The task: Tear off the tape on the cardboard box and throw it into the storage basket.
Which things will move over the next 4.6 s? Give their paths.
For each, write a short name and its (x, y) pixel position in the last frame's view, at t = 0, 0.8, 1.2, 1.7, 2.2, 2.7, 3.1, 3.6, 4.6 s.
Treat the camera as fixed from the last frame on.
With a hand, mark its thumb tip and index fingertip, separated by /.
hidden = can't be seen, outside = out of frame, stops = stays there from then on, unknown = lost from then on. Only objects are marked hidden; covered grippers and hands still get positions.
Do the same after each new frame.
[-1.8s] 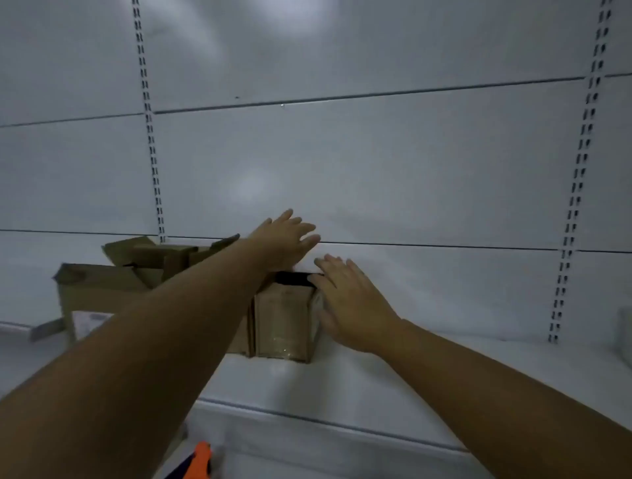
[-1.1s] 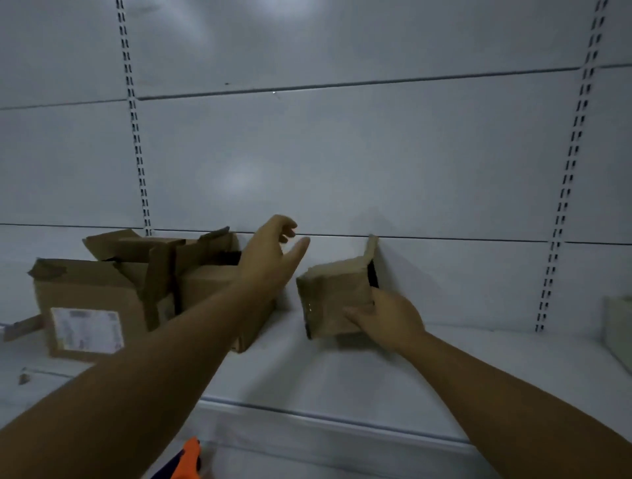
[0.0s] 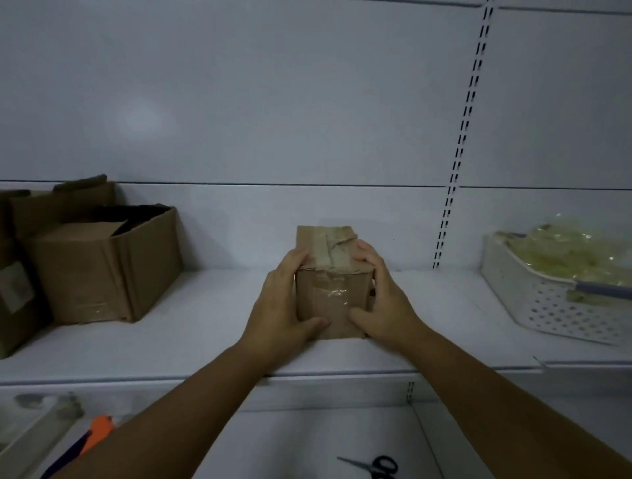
small cardboard box with shipping label: (332, 284) (335, 283) (336, 284) (326, 293) (327, 296) (316, 289) (312, 299) (347, 303) (333, 295)
crumpled strip of clear tape: (332, 255) (335, 251) (335, 252) (333, 236) (338, 247) (321, 230) (270, 199) (293, 250) (228, 255)
left hand: (329, 322)/(308, 251) (331, 284)/(328, 283) (329, 273)/(328, 276) (329, 219)/(334, 220) (335, 221)/(343, 235) (306, 204)/(321, 199) (250, 136)/(271, 160) (284, 248)/(291, 253) (213, 238)/(225, 240)
right hand: (348, 310)/(350, 247) (333, 291)/(354, 251) (326, 303)/(350, 252) (323, 299)/(347, 239) (340, 289)/(345, 260) (305, 280)/(318, 268) (331, 270)/(362, 283) (300, 274)/(302, 231) (342, 285)/(309, 257)

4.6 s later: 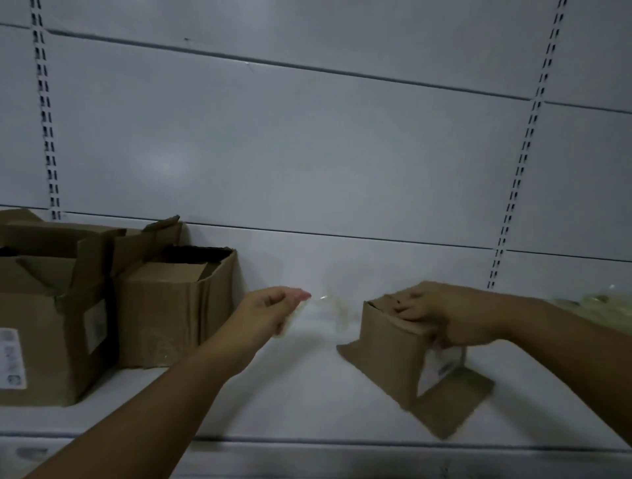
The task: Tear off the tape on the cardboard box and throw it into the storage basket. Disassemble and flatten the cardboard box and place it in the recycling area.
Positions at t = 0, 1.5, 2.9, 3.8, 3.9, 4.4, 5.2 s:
small cardboard box with shipping label: (413, 356) (463, 302) (397, 343) (487, 329) (481, 330) (422, 366) (462, 385)
crumpled strip of clear tape: (321, 308) outside hidden hidden hidden hidden hidden
left hand: (303, 289)/(312, 291) outside (388, 302)/(360, 289) (444, 357)/(441, 315) (465, 371)/(460, 321) (366, 435)/(376, 430) (395, 336)/(396, 331)
right hand: (424, 345)/(384, 313) outside (418, 320)/(390, 301) (436, 276)/(432, 285) (428, 283)/(424, 292) (365, 318)/(350, 280) (451, 383)/(437, 360)

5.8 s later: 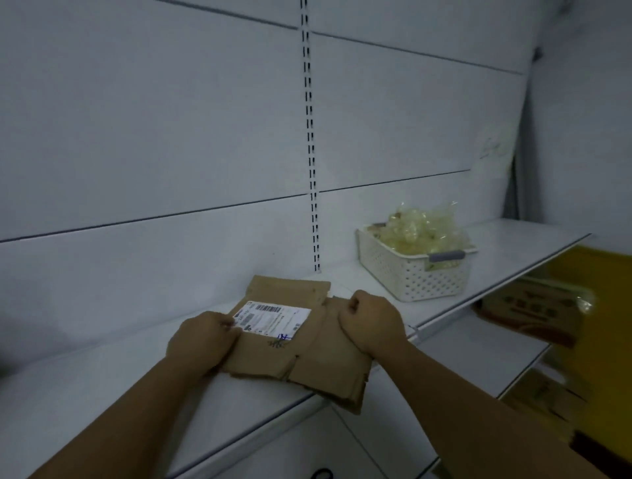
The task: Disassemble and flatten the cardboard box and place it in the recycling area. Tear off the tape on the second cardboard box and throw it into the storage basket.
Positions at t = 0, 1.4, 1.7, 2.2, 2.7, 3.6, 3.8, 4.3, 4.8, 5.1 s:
small cardboard box with shipping label: (296, 338) outside outside outside (619, 227) (548, 223) (545, 223) (546, 222) (545, 204) hidden
left hand: (239, 326)/(236, 321) outside outside (606, 218)/(609, 222) (574, 219)/(559, 222) (541, 227)/(522, 223) (537, 224)/(522, 220) (530, 222)/(523, 221) (578, 240)/(553, 249) outside
right hand: (345, 303)/(352, 314) outside outside outside outside (537, 218)/(528, 215) (529, 218)/(519, 218) (528, 216)/(522, 219) (554, 209)/(505, 212) outside

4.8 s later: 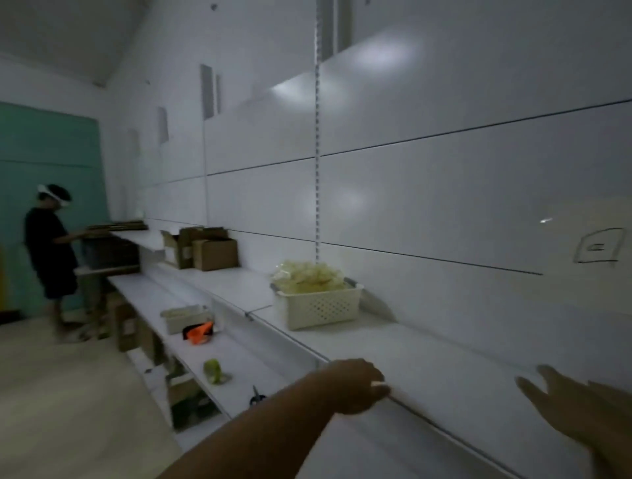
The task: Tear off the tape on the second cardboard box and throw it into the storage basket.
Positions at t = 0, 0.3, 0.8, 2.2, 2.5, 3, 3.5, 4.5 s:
larger cardboard box with shipping label: (215, 254) (215, 254) (215, 254) (215, 254) (215, 254) (212, 246) (225, 246) (234, 262)
clear tape strip with cardboard scraps: hidden hidden hidden hidden hidden (193, 248) (210, 228) (224, 245)
left hand: (391, 385)/(381, 379) (168, 329)/(166, 329) (53, 344)/(58, 338) (150, 264)/(154, 258) (165, 255)/(168, 248) (195, 260)/(194, 250) (204, 241)/(210, 231) (219, 261)/(220, 240)
right hand: (479, 360)/(506, 352) (207, 371)/(218, 349) (129, 365)/(144, 353) (166, 277)/(170, 265) (193, 256)/(198, 242) (205, 241)/(209, 247) (193, 250)/(192, 254) (224, 245)/(228, 245)

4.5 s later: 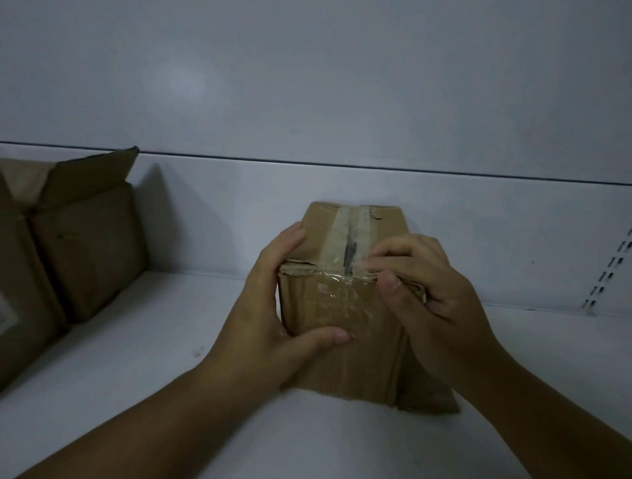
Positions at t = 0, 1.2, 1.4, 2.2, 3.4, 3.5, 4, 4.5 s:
larger cardboard box with shipping label: (348, 301) (324, 310) (309, 294) (357, 272) (424, 331) (460, 328) (510, 322) (575, 313)
clear tape strip with cardboard scraps: (348, 252) (325, 215) (319, 5) (332, 61) outside outside outside outside
left hand: (351, 344)/(314, 228) (306, 153)/(316, 158) outside outside (414, 329)/(471, 254) (429, 337)/(485, 263) unknown
right hand: (386, 260)/(357, 245) (326, 289)/(345, 287) (310, 306)/(339, 299) (393, 266)/(367, 259) (585, 213)/(586, 214) (629, 209)/outside outside outside

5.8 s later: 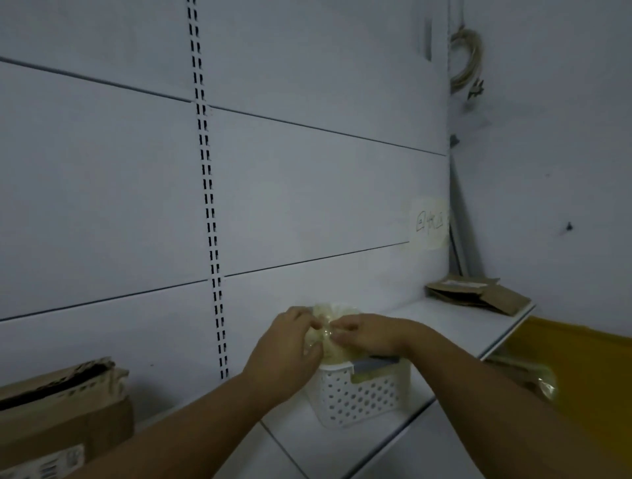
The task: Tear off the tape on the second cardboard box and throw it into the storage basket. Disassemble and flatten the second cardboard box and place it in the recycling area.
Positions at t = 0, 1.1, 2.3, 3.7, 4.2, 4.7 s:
larger cardboard box with shipping label: (61, 420) (61, 420) outside outside outside outside
left hand: (322, 333)/(324, 318) (295, 295)/(285, 272) outside outside outside outside
right hand: (328, 334)/(327, 323) (311, 339)/(314, 322) outside outside outside outside

